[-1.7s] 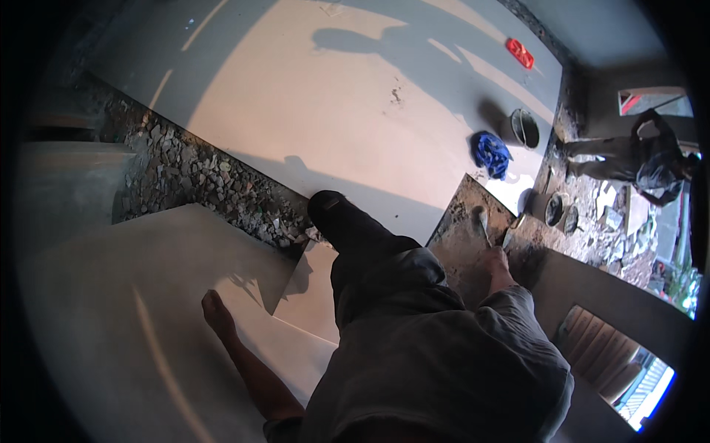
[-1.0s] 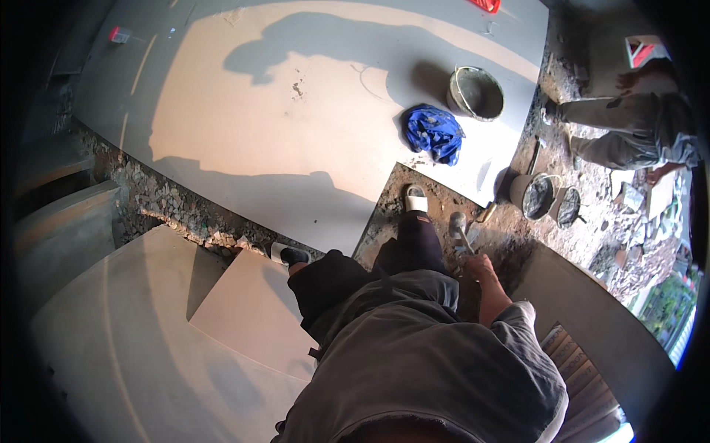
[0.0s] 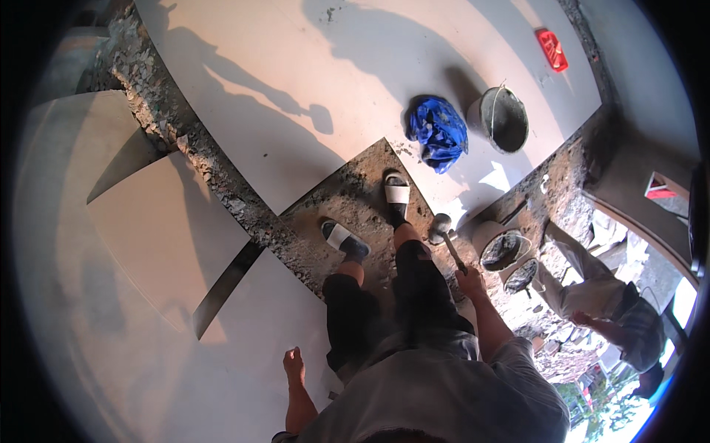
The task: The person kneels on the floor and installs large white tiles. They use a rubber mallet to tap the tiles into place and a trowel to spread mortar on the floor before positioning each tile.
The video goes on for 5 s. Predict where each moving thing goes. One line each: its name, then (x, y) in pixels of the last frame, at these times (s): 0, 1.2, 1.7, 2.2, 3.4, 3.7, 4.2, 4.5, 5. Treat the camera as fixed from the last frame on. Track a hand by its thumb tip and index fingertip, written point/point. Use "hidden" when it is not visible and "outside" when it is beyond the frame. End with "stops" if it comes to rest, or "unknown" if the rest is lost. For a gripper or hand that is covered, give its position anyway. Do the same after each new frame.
rubber mallet with wooden handle: (446, 238) (338, 86) (341, 94) (338, 104) (335, 100) (329, 100) (327, 100) (329, 101) (327, 96)
left hand: (297, 347)/(296, 349) (315, 132)/(290, 113) (311, 129)/(287, 110) (312, 129)/(289, 109) (304, 169)/(287, 161) (276, 148)/(258, 144) (225, 104)/(207, 108) (218, 103)/(201, 115) (248, 99)/(231, 97)
right hand: (457, 273)/(463, 274) (366, 101)/(370, 98) (371, 112)/(371, 107) (366, 116)/(370, 111) (360, 118)/(363, 112) (352, 116)/(355, 110) (340, 117)/(348, 113) stops

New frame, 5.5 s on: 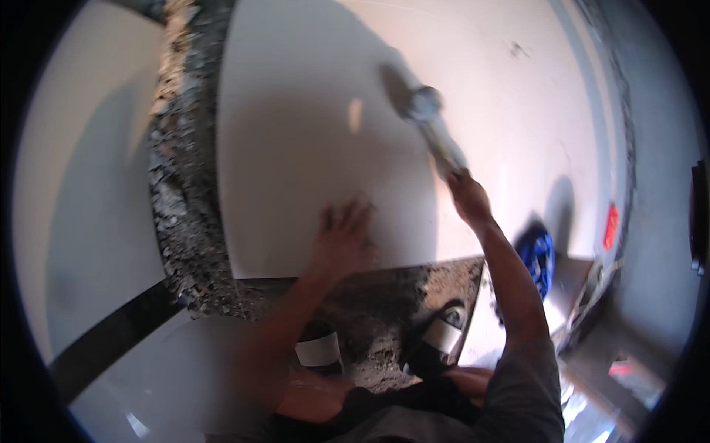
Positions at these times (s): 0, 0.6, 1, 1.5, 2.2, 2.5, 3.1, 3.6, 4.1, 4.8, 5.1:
rubber mallet with wooden handle: (430, 122) (498, 294) (511, 265) (488, 226) (498, 180) (494, 199) (476, 224) (484, 209) (474, 228) (474, 219) (477, 221)
left hand: (372, 250)/(369, 210) (469, 253)/(479, 219) (450, 259)/(463, 226) (408, 233)/(392, 182) (413, 232)/(400, 179) unknown
right hand: (448, 178)/(459, 178) (476, 333)/(475, 331) (489, 302)/(494, 297) (462, 270)/(474, 259) (479, 240)/(482, 242) (477, 247)/(480, 248) (461, 268)/(468, 269) (465, 252)/(471, 252) (458, 270)/(463, 269) (460, 274)/(464, 275) (462, 273)/(465, 275)

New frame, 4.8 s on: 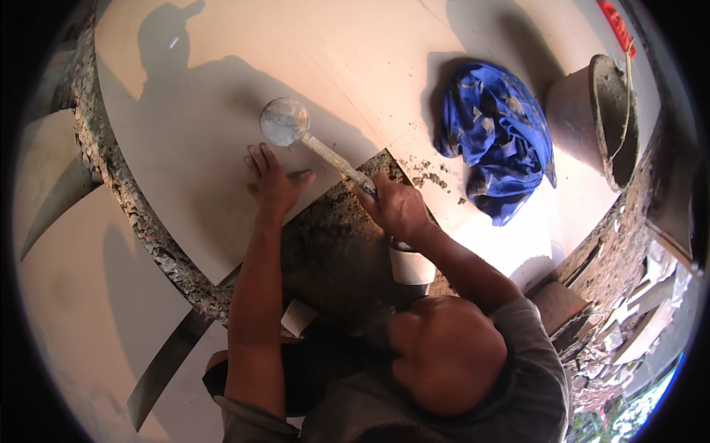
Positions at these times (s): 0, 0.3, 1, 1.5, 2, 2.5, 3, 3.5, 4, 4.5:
rubber mallet with wooden handle: (305, 136) (327, 129) (446, 114) (350, 112) (330, 100) (478, 100) (476, 113) stops
right hand: (361, 193)/(380, 188) (370, 188)/(389, 185) (444, 174)/(453, 178) (378, 166)/(391, 165) (370, 158)/(385, 152) (481, 158)/(502, 157) (384, 153)/(386, 129) (382, 150)/(370, 118) (271, 149)/(278, 107) (198, 75)/(214, 39)

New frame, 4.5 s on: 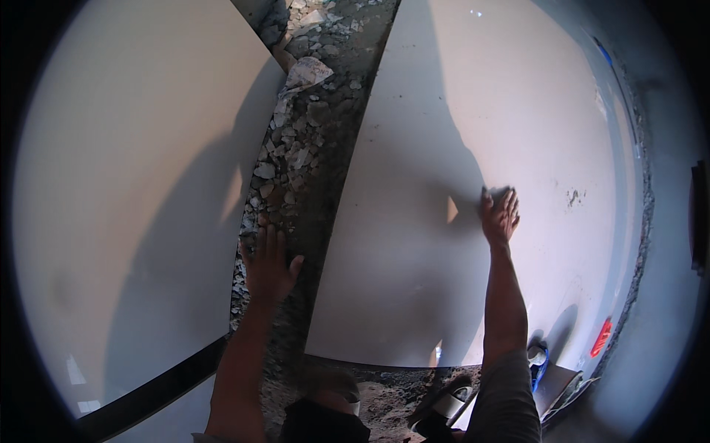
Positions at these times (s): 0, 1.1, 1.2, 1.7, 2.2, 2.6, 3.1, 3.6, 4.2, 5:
left hand: (300, 257)/(277, 233) (293, 255)/(272, 231) (290, 252)/(270, 227) (264, 233)/(247, 207) (342, 266)/(331, 227) (488, 327)/(512, 312) (446, 312)/(463, 284) outside outside outside
right hand: (483, 197)/(510, 193) (353, 212)/(368, 180) (409, 277)/(424, 246) (473, 417)/(484, 415) outside outside outside outside outside outside

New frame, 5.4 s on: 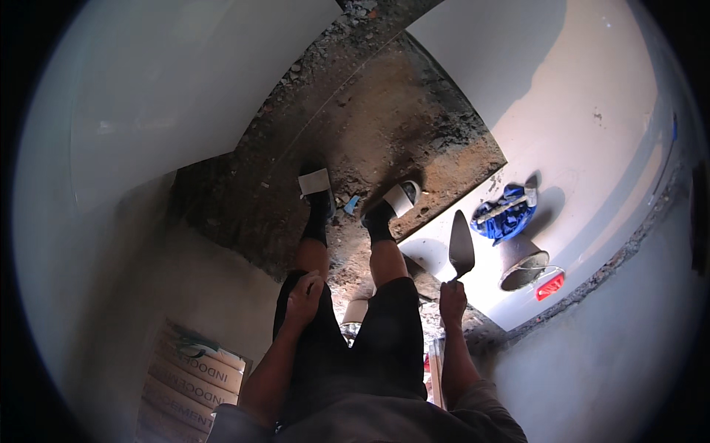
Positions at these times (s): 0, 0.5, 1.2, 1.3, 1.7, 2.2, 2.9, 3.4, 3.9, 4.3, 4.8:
pointed metal trowel: (461, 247) (459, 228) (363, 143) (345, 169) (369, 127) (352, 134) (335, 211) (409, 198) (402, 174) (436, 145) (426, 175)
left hand: (318, 284)/(316, 278) (358, 300)/(356, 291) (348, 256)/(349, 252) (346, 256)/(348, 254) (351, 264)/(353, 261) (351, 267)/(354, 263) (353, 267)/(356, 264) (347, 261)/(348, 260) (345, 275)/(347, 271) (351, 261)/(350, 255) (335, 273)/(335, 268)
right hand: (444, 285)/(450, 284) (454, 266)/(460, 265) (368, 157)/(375, 155) (364, 189)/(371, 186) (374, 164)/(383, 159) (359, 159)/(369, 154) (357, 232)/(362, 224) (414, 230)/(420, 227) (407, 201)/(412, 198) (429, 157)/(436, 155) (422, 189)/(424, 192)

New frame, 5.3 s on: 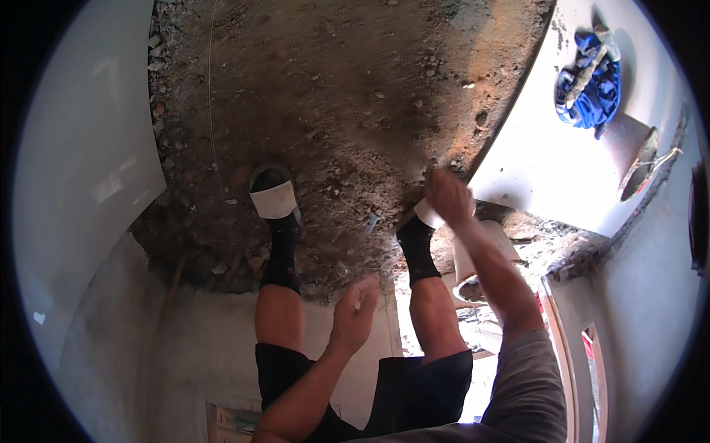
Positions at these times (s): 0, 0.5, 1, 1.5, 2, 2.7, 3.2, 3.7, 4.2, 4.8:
pointed metal trowel: (406, 153) (356, 200) (381, 229) (437, 76) (408, 161) (414, 137) (382, 74) (359, 59) (349, 115) (494, 299)
left hand: (376, 292)/(375, 279) (357, 293)/(360, 282) (361, 293)/(363, 281) (373, 291)/(371, 280) (370, 283)/(367, 273) (377, 285)/(375, 273) (362, 290)/(364, 278) (346, 289)/(350, 273) (329, 284)/(335, 270) (271, 257)/(269, 247)
right hand: (429, 177)/(436, 179) (387, 213)/(390, 204) (417, 245)/(421, 242) (448, 129)/(450, 127) (421, 210)/(423, 210) (439, 179)/(440, 173) (412, 116)/(419, 113) (380, 116)/(388, 105) (368, 156)/(372, 146) (472, 335)/(474, 329)

